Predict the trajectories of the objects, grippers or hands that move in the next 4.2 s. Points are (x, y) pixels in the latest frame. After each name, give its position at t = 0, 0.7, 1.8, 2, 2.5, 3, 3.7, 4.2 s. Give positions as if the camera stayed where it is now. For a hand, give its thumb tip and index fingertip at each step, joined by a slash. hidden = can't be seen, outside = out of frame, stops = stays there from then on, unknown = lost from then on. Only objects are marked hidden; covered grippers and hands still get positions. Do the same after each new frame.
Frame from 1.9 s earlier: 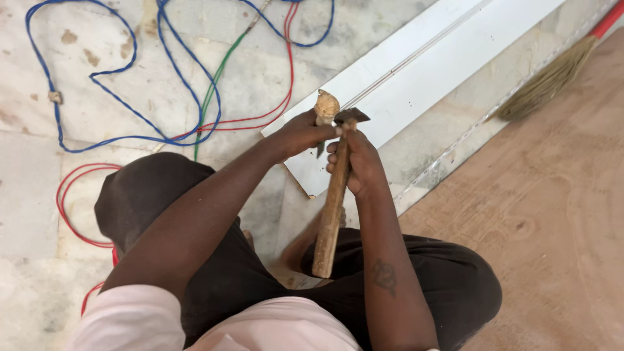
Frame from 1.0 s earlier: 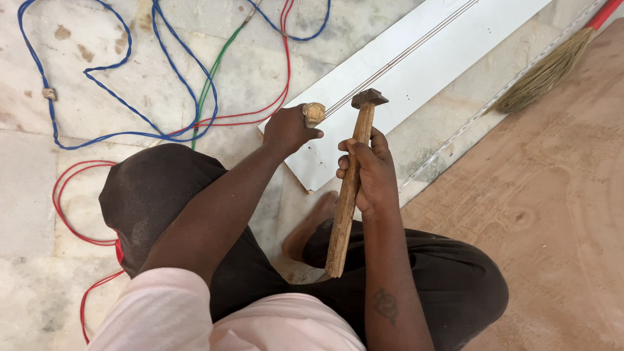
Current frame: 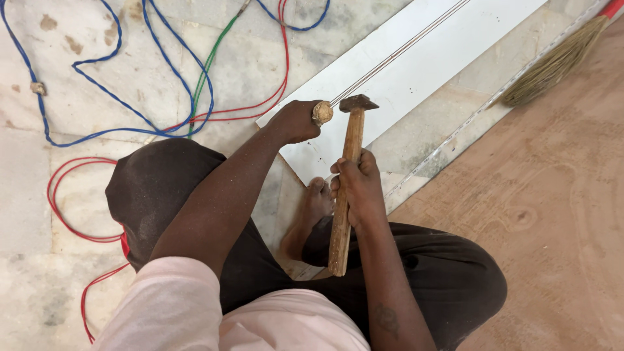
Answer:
wooden-handled hammer: (348, 177) (347, 166) (343, 196) (378, 182) (336, 203) (342, 196) (353, 189) (337, 197)
wooden-handled chisel: (319, 116) (316, 123) (317, 131) (321, 134) (320, 134) (318, 134) (319, 130) (313, 127)
left hand: (314, 129)/(325, 111) (311, 137)/(322, 119) (314, 146)/(322, 134) (314, 145)/(320, 137) (312, 147)/(319, 139) (311, 146)/(315, 134) (311, 141)/(313, 133) (307, 138)/(308, 132)
right hand: (342, 159)/(344, 153) (346, 149)/(345, 140) (336, 187)/(338, 188) (363, 184)/(364, 182) (335, 186)/(337, 185) (337, 177)/(338, 186) (349, 169)/(345, 172) (338, 170)/(334, 178)

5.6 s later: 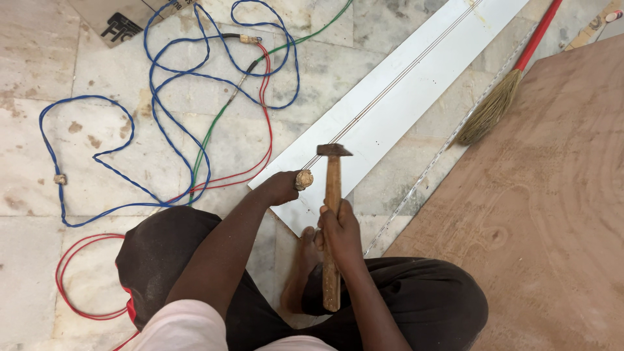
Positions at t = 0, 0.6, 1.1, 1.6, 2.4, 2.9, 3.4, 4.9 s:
wooden-handled hammer: (331, 220) (354, 210) (336, 222) (337, 222) (324, 240) (345, 208) (329, 230) (343, 204)
right hand: (324, 206)/(323, 209) (347, 202)/(345, 201) (329, 211)/(327, 211) (328, 212)/(328, 211) (315, 223)/(320, 226) (327, 212)/(331, 217) (318, 210)/(322, 217) (332, 191)/(334, 193)

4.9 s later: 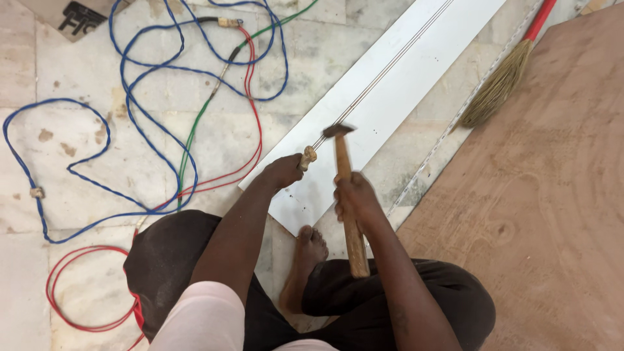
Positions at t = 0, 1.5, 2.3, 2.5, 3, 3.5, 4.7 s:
wooden-handled hammer: (348, 195) (351, 185) (341, 189) (343, 202) (350, 214) (328, 226) (345, 193)
wooden-handled chisel: (304, 162) (307, 163) (295, 169) (290, 176) (284, 177) (287, 173) (301, 169)
left hand: (300, 176)/(301, 167) (306, 175)/(303, 167) (288, 181)/(300, 158) (288, 188)/(296, 167) (287, 192)/(290, 165) (290, 187)/(291, 165) (300, 183)/(296, 173)
right hand: (337, 182)/(338, 184) (341, 167)/(344, 172) (329, 174)/(329, 177) (330, 189)/(331, 193) (339, 211)/(337, 208) (316, 210)/(322, 216) (332, 185)/(333, 191)

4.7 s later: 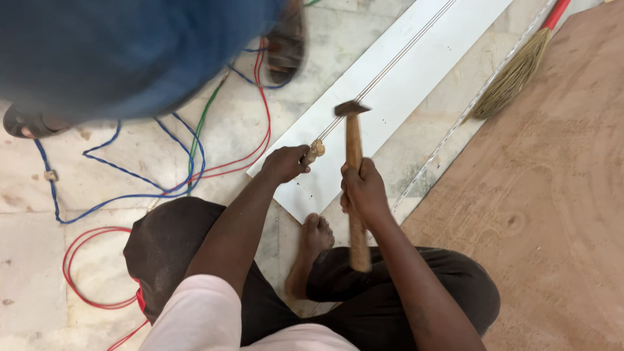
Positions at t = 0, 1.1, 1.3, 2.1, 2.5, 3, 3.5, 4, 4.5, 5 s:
wooden-handled hammer: (355, 181) (350, 188) (340, 203) (354, 177) (354, 190) (343, 205) (332, 214) (335, 213) (337, 219) (344, 206)
wooden-handled chisel: (310, 156) (306, 151) (302, 158) (305, 153) (297, 156) (289, 162) (290, 162) (296, 161) (298, 161) (304, 152)
left hand: (309, 171)/(304, 160) (305, 166)/(300, 158) (300, 170)/(298, 159) (303, 166)/(305, 151) (297, 171)/(302, 148) (294, 177)/(297, 154) (293, 179)/(296, 159) (297, 177)/(301, 156) (299, 177)/(303, 158) (306, 165)/(305, 154)
right hand: (342, 173)/(342, 179) (335, 171)/(338, 176) (324, 180)/(327, 186) (340, 162)/(342, 168) (340, 177)/(343, 184) (334, 207)/(339, 200) (321, 217)/(330, 214) (325, 208)/(329, 210) (327, 203)/(328, 208) (330, 187)/(333, 193)

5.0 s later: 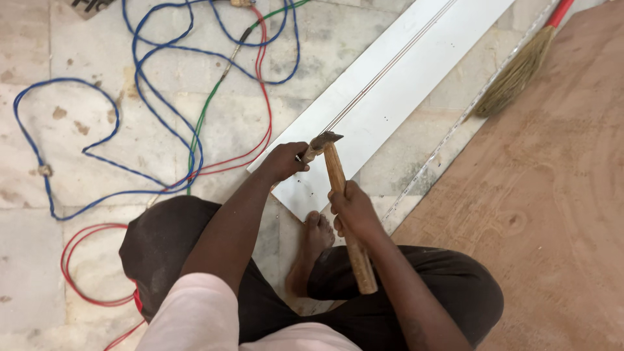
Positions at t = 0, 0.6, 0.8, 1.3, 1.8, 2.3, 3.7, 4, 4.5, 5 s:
wooden-handled hammer: (346, 210) (352, 199) (347, 208) (365, 178) (352, 185) (348, 195) (341, 206) (355, 187) (353, 187) (350, 187)
right hand: (332, 191)/(335, 197) (338, 181)/(340, 187) (333, 187)/(335, 191) (353, 162)/(353, 166) (339, 170)/(340, 176) (336, 185)/(340, 188) (333, 182)/(335, 186) (344, 176)/(345, 170) (342, 174)/(343, 175) (341, 174)/(339, 173)

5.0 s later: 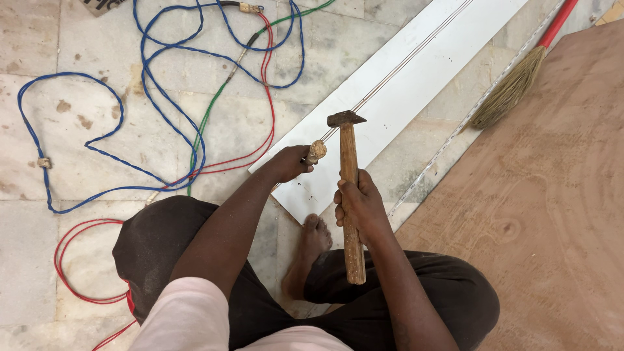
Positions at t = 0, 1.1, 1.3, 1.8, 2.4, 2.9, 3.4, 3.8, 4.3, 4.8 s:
wooden-handled hammer: (351, 193) (366, 206) (357, 211) (342, 226) (331, 229) (332, 224) (353, 208) (412, 180) (382, 192) (347, 214)
right hand: (342, 181)/(340, 179) (352, 212)/(356, 202) (349, 210)/(350, 206) (334, 220)/(335, 217) (324, 220)/(329, 211) (325, 216)/(329, 207) (337, 217)/(343, 211) (385, 198)/(385, 197) (360, 197)/(363, 193) (334, 197)/(335, 205)

